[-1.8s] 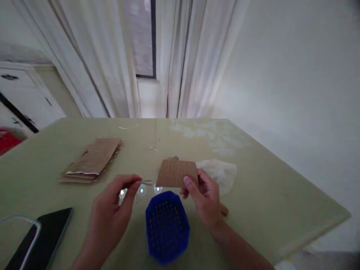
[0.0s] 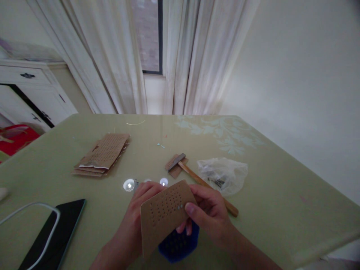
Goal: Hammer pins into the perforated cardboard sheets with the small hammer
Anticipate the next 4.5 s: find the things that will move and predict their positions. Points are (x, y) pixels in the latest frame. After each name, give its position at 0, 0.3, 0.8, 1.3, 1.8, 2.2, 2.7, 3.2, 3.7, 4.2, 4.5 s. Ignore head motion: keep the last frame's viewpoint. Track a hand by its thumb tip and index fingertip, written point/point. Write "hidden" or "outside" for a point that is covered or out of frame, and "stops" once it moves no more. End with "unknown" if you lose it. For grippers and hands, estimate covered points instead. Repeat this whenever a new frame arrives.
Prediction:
perforated cardboard sheet: (166, 213) (165, 218) (175, 183) (166, 191) (179, 172) (175, 178) (174, 178) (173, 181) (171, 190) (170, 191) (173, 187)
few metal pins: (179, 206) (180, 208) (184, 189) (173, 216) (129, 188) (132, 184) hidden hidden hidden hidden hidden
left hand: (168, 205)/(170, 206) (163, 214)/(169, 211) (138, 193)/(145, 183) (155, 257)/(176, 238) (128, 178)/(126, 188) (133, 179)/(131, 185) (164, 183)/(166, 183) (156, 183)/(163, 179) (153, 192)/(156, 186) (160, 192)/(161, 189) (153, 189)/(158, 189)
right hand: (185, 206)/(173, 196) (181, 207)/(171, 197) (188, 189)/(183, 181) (179, 202)/(174, 187) (192, 174)/(191, 170) (187, 175)/(189, 174) (183, 179)/(186, 179) (186, 183)/(179, 175) (181, 193)/(179, 194) (180, 195)/(184, 200) (184, 190)/(184, 196)

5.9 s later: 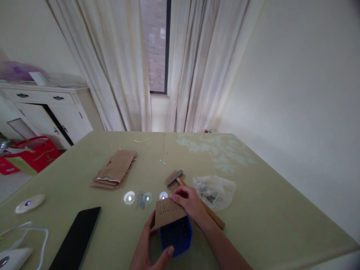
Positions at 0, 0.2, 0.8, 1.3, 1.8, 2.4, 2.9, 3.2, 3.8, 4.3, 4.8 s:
perforated cardboard sheet: (169, 211) (170, 211) (170, 212) (170, 212) (172, 209) (173, 207) (173, 207) (173, 208) (176, 208) stops
small wooden-handled hammer: (197, 199) (197, 199) (195, 200) (198, 199) (198, 206) (196, 207) (195, 209) (195, 209) (202, 207) (199, 204) (194, 213)
metal pin: hidden hidden (132, 201) (142, 219) (151, 223) (158, 213) (160, 210) (161, 209) (167, 207) (167, 205) (167, 210)
right hand: (170, 196)/(173, 198) (175, 190)/(175, 193) (187, 195)/(184, 189) (189, 196)/(190, 196) (182, 203)/(190, 200) (180, 204)/(188, 200) (180, 207)/(187, 201) (179, 207)/(187, 202) (199, 208)/(200, 220) (194, 208)/(196, 219) (192, 217)/(195, 227)

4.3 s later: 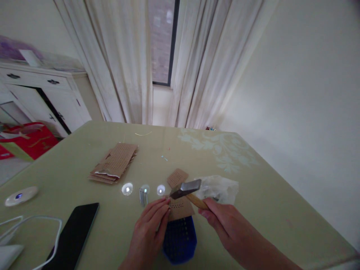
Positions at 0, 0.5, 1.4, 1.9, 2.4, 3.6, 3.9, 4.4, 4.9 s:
small wooden-handled hammer: (205, 208) (199, 217) (208, 207) (200, 206) stops
metal pin: (169, 205) (169, 210) (166, 211) stops
metal pin: hidden hidden hidden (138, 196) (141, 191) (159, 204) (161, 205) (165, 203) (166, 203)
left hand: (166, 212)/(172, 208) (166, 214)/(172, 211) (155, 202)/(152, 194) (138, 197)/(137, 201) (143, 195)/(139, 195) (162, 206)/(162, 205) (163, 206)/(163, 205) (165, 207)/(167, 203) (166, 205)/(168, 203)
right hand: (200, 212)/(200, 222) (197, 221)/(199, 231) (204, 201)/(198, 210) (199, 194)/(191, 198) (193, 203)/(191, 203) (188, 210)/(193, 205) stops

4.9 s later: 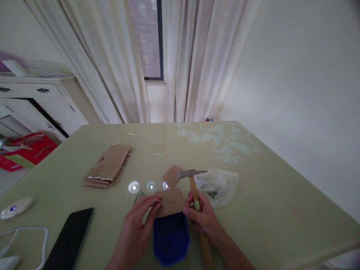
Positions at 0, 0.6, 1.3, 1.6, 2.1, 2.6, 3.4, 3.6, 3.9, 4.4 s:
small wooden-handled hammer: (197, 205) (197, 206) (204, 205) (199, 209) (194, 208) (196, 208) (194, 213) (191, 214) (200, 199) (197, 201)
left hand: (159, 205)/(162, 202) (159, 205)/(162, 204) (159, 206)/(164, 203) (160, 207)/(166, 203) (160, 207)/(167, 204) (162, 209)/(167, 206) (164, 209)/(164, 198) (164, 210)/(164, 198) (147, 201)/(148, 194) (135, 199)/(134, 202)
right hand: (183, 209)/(190, 203) (183, 208)/(189, 203) (200, 193)/(194, 202) (193, 211)/(199, 221) (188, 212)/(194, 219) (189, 213)/(195, 222) (187, 217)/(191, 223) (186, 217)/(190, 223) (192, 187)/(191, 195) (192, 190)/(188, 198)

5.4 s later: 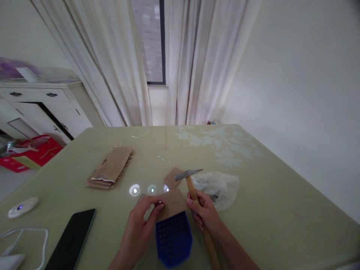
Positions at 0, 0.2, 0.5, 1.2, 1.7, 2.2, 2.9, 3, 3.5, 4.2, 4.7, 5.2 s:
small wooden-handled hammer: (196, 205) (196, 206) (196, 206) (196, 205) (199, 213) (201, 209) (199, 213) (196, 214) (197, 214) (196, 199) (195, 203) (192, 205)
metal pin: hidden hidden hidden hidden hidden hidden hidden hidden hidden (140, 198) (138, 197) (162, 201)
left hand: (161, 203)/(163, 204) (162, 204)/(164, 206) (163, 204)/(166, 205) (163, 205)/(167, 204) (164, 206)/(169, 205) (164, 206)/(169, 205) (166, 207)/(166, 195) (166, 207)/(165, 194) (168, 210)/(165, 194) (137, 200)/(138, 203) (137, 197)/(137, 198) (163, 203)/(164, 203)
right hand: (187, 198)/(190, 202) (187, 198)/(190, 202) (186, 198)/(189, 203) (187, 197)/(189, 202) (192, 214)/(200, 226) (192, 213)/(198, 224) (192, 216)/(198, 226) (192, 220)/(197, 229) (190, 219)/(194, 228) (189, 187)/(186, 195) (184, 194)/(186, 200) (181, 199)/(183, 201)

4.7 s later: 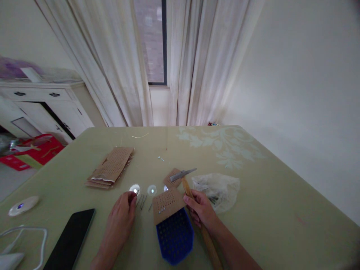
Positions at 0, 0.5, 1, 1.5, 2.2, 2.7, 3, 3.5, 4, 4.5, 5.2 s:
small wooden-handled hammer: (194, 205) (192, 207) (192, 207) (202, 202) (199, 210) (199, 209) (197, 214) (200, 204) (196, 203) (192, 208) (192, 209)
metal pin: (137, 198) (162, 202) (165, 203) (167, 204) (167, 204) (168, 204) (167, 206) (166, 209) (166, 209) (166, 209) hidden
metal pin: hidden hidden hidden hidden hidden hidden hidden hidden (139, 201) (145, 195) (166, 203)
left hand: (136, 198)/(136, 199) (162, 204)/(163, 205) (164, 206)/(165, 205) (165, 205)/(169, 205) (166, 205)/(170, 204) (166, 206)/(173, 205) (169, 208)/(170, 196) (169, 209)/(169, 193) (137, 198)/(137, 200) (145, 197)/(146, 194) (166, 205)/(166, 206)
right hand: (184, 196)/(186, 202) (181, 201)/(183, 203) (181, 201)/(182, 204) (193, 197)/(193, 208) (193, 211)/(197, 220) (193, 212)/(197, 221) (193, 215)/(198, 225) (192, 202)/(196, 213) (188, 190)/(190, 200) (184, 199)/(185, 206) (181, 202)/(183, 205)

